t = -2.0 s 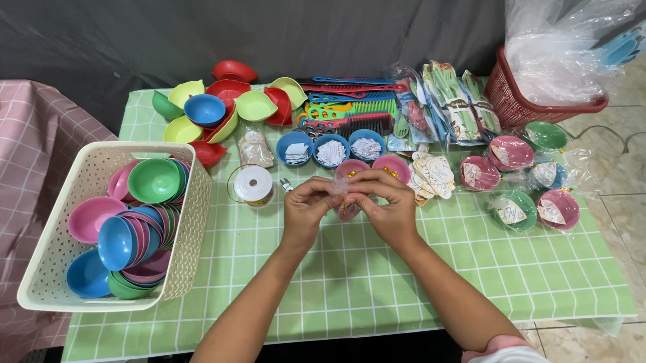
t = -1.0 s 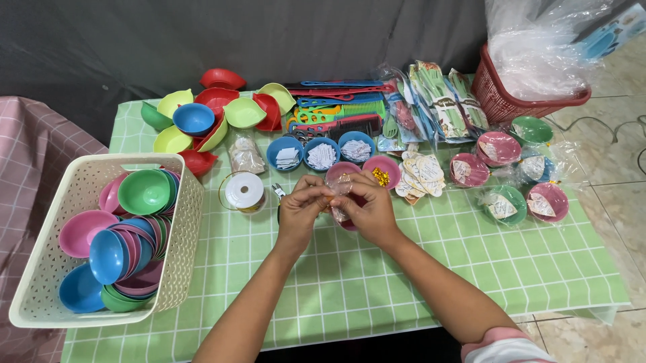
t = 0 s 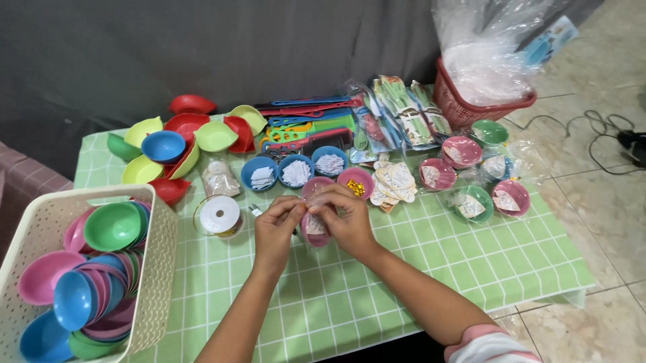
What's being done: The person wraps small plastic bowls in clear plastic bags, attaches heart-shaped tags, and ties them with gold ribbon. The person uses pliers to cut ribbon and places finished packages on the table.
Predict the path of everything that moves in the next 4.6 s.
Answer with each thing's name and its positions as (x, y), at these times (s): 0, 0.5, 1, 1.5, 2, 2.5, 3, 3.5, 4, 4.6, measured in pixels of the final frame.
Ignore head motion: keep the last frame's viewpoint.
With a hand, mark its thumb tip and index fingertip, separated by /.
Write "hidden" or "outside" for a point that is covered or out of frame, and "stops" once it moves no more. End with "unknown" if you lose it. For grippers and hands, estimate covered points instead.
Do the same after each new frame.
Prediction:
wrapped pink bowl with heart tag: (316, 231) (315, 226) (318, 226) (316, 235) (308, 230) (306, 236) (348, 243) (528, 214) (509, 193) (508, 196)
left hand: (304, 206)/(305, 203) (308, 210)/(313, 201) (310, 211)/(316, 202) (311, 209)/(311, 204) (288, 200)/(292, 201) (294, 198)/(290, 191) (304, 207)/(305, 190) (315, 224)/(309, 203) stops
right hand: (307, 205)/(309, 208) (312, 199)/(310, 192) (308, 206)/(316, 187) (307, 210)/(309, 187) (304, 212)/(303, 183) (305, 217)/(300, 190) (354, 224)/(350, 216) (546, 200)/(551, 196) (514, 185)/(526, 174) (512, 90)/(512, 81)

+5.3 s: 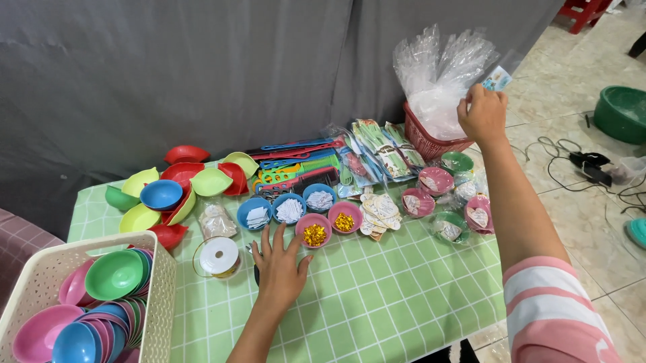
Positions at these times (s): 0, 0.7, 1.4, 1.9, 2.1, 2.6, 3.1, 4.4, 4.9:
clear plastic bag: hidden (356, 223) (339, 260) (338, 284) (336, 289) (344, 294) (322, 293) (345, 291) (342, 289)
small blue plastic bowl: (74, 345) (74, 345) (74, 345) (74, 345) (74, 345) (74, 345) (74, 345) (80, 321) (301, 215)
left hand: (307, 257)/(302, 234) (333, 264)/(318, 231) (319, 253)/(295, 223) (315, 250)/(305, 241) (315, 251)/(302, 253) (322, 260)/(315, 260) (308, 248)/(305, 242) (112, 338)/(114, 330) (292, 232)/(299, 227)
right hand: (466, 100)/(470, 101) (358, 199)/(362, 205) (333, 223)/(341, 225) (322, 241)/(321, 232) (322, 245)/(321, 242) (324, 248)/(324, 249) (326, 244)/(327, 249) (330, 237)/(332, 246) (326, 244)/(329, 249)

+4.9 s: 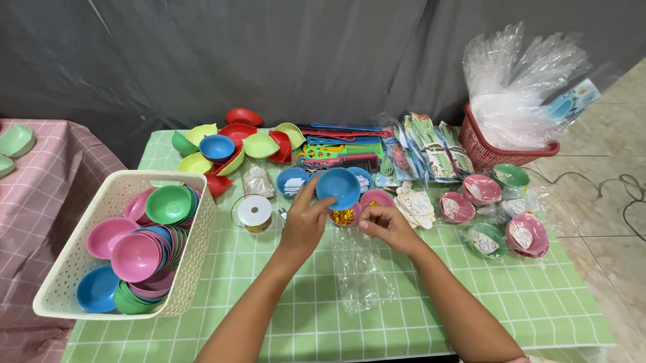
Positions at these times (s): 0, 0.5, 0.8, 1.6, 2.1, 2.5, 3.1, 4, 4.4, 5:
clear plastic bag: (361, 267) (353, 257) (350, 256) (355, 252) (357, 252) (369, 248) (357, 241) (333, 218) (348, 247) (354, 258)
small blue plastic bowl: (338, 189) (344, 203) (345, 204) (344, 210) (349, 222) (363, 215) (353, 210) (324, 188) (350, 212) (359, 225)
white heart-shaped tag: hidden hidden hidden hidden hidden hidden hidden hidden (417, 193) (366, 203)
left hand: (326, 203)/(334, 199) (323, 211)/(334, 194) (333, 220)/(339, 195) (335, 218)/(318, 187) (337, 220)/(321, 186) (361, 237)/(355, 210) (348, 227)/(340, 191) (322, 207)/(308, 175) (345, 231)/(340, 192) (352, 245)/(350, 205)
right hand: (356, 223)/(357, 228) (357, 213)/(360, 196) (360, 209)/(359, 195) (358, 207)/(348, 191) (358, 209)/(352, 202) (372, 196)/(363, 192) (364, 202)/(358, 189) (420, 208)/(415, 187) (415, 192)/(413, 183) (372, 202)/(374, 197)

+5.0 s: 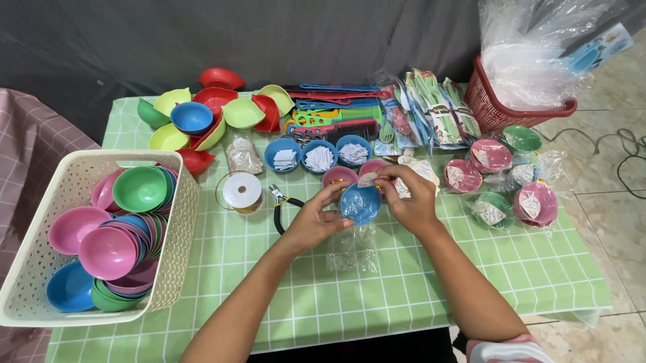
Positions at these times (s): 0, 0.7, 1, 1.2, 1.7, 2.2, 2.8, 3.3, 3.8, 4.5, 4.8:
clear plastic bag: (354, 239) (354, 239) (356, 236) (357, 237) (357, 232) (357, 233) (355, 239) (359, 242) (356, 254) (368, 265) (346, 260)
small blue plastic bowl: (359, 203) (358, 203) (355, 200) (355, 197) (352, 194) (356, 201) (352, 212) (359, 210) (362, 221) (367, 234) (355, 230)
white heart-shaped tag: (367, 179) (353, 202) (350, 198) (352, 194) (351, 190) (353, 197) (351, 206) (357, 206) (360, 217) (366, 233) (355, 227)
left hand: (352, 225)/(348, 181) (350, 222)/(347, 180) (350, 221)/(345, 179) (349, 219)/(343, 179) (345, 215)/(339, 176) (345, 208)/(343, 176) (342, 198)/(347, 184) (340, 205)/(335, 203) (343, 208)/(336, 207) (348, 210)/(342, 209) (340, 200)/(334, 200)
right hand: (374, 178)/(376, 172) (365, 192)/(358, 196) (362, 191)/(354, 194) (365, 187)/(358, 188) (363, 184)/(358, 170) (363, 181)/(364, 176) (356, 190)/(355, 192) (366, 183)/(372, 190) (365, 184)/(380, 207) (374, 180)/(370, 209) (377, 178)/(370, 206)

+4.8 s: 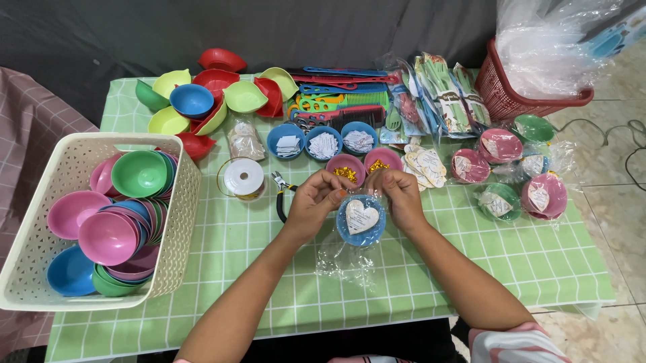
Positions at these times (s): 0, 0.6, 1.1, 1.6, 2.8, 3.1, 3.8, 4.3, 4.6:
clear plastic bag: (350, 250) (350, 244) (364, 222) (364, 217) (352, 206) (358, 199) (355, 202) (355, 180) (357, 184)
small blue plastic bowl: (360, 220) (356, 222) (369, 197) (362, 199) (354, 189) (366, 181) (363, 186) (351, 192) (352, 196)
white heart-shaped tag: (360, 217) (356, 219) (370, 194) (364, 194) (355, 185) (366, 177) (364, 182) (351, 188) (350, 191)
left hand: (345, 189)/(339, 189) (340, 185)/(334, 185) (358, 200)/(343, 171) (381, 230)/(351, 175) (361, 211)/(337, 170) (374, 216)/(337, 162) (379, 220)/(343, 160) (365, 213)/(338, 168) (363, 213)/(344, 168)
right hand: (384, 167)/(376, 196) (366, 185)/(367, 188) (384, 165)/(386, 167) (377, 170)/(379, 173) (369, 177)/(372, 169) (386, 164)/(388, 163) (382, 165)/(386, 167) (370, 173)/(373, 177) (371, 175)/(373, 179)

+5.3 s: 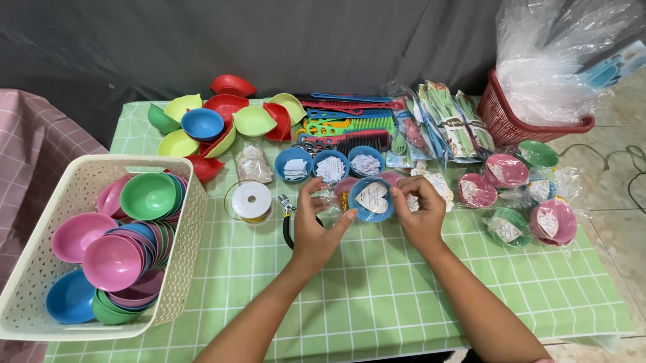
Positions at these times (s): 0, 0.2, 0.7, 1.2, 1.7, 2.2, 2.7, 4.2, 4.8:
clear plastic bag: (351, 201) (347, 199) (346, 202) (341, 205) (341, 207) (339, 208) (344, 215) (334, 212) (343, 222)
small blue plastic bowl: (371, 200) (367, 200) (361, 204) (353, 205) (352, 207) (348, 209) (346, 223) (325, 210) (341, 238)
white heart-shaped tag: (372, 198) (368, 200) (359, 202) (353, 202) (350, 205) (346, 207) (344, 221) (329, 213) (341, 234)
left hand: (354, 215)/(318, 181) (353, 215)/(316, 180) (353, 218)/(323, 170) (317, 188)/(334, 174) (322, 192)/(340, 180) (323, 192)/(341, 179) (313, 189)/(332, 172) (360, 218)/(316, 200) (316, 185)/(317, 189)
right hand: (393, 186)/(400, 196) (390, 190)/(399, 203) (388, 196)/(393, 203) (386, 197)/(380, 196) (378, 203)/(383, 199) (381, 198)/(377, 194) (383, 201)/(377, 199) (359, 232)/(351, 194) (356, 237)/(344, 204)

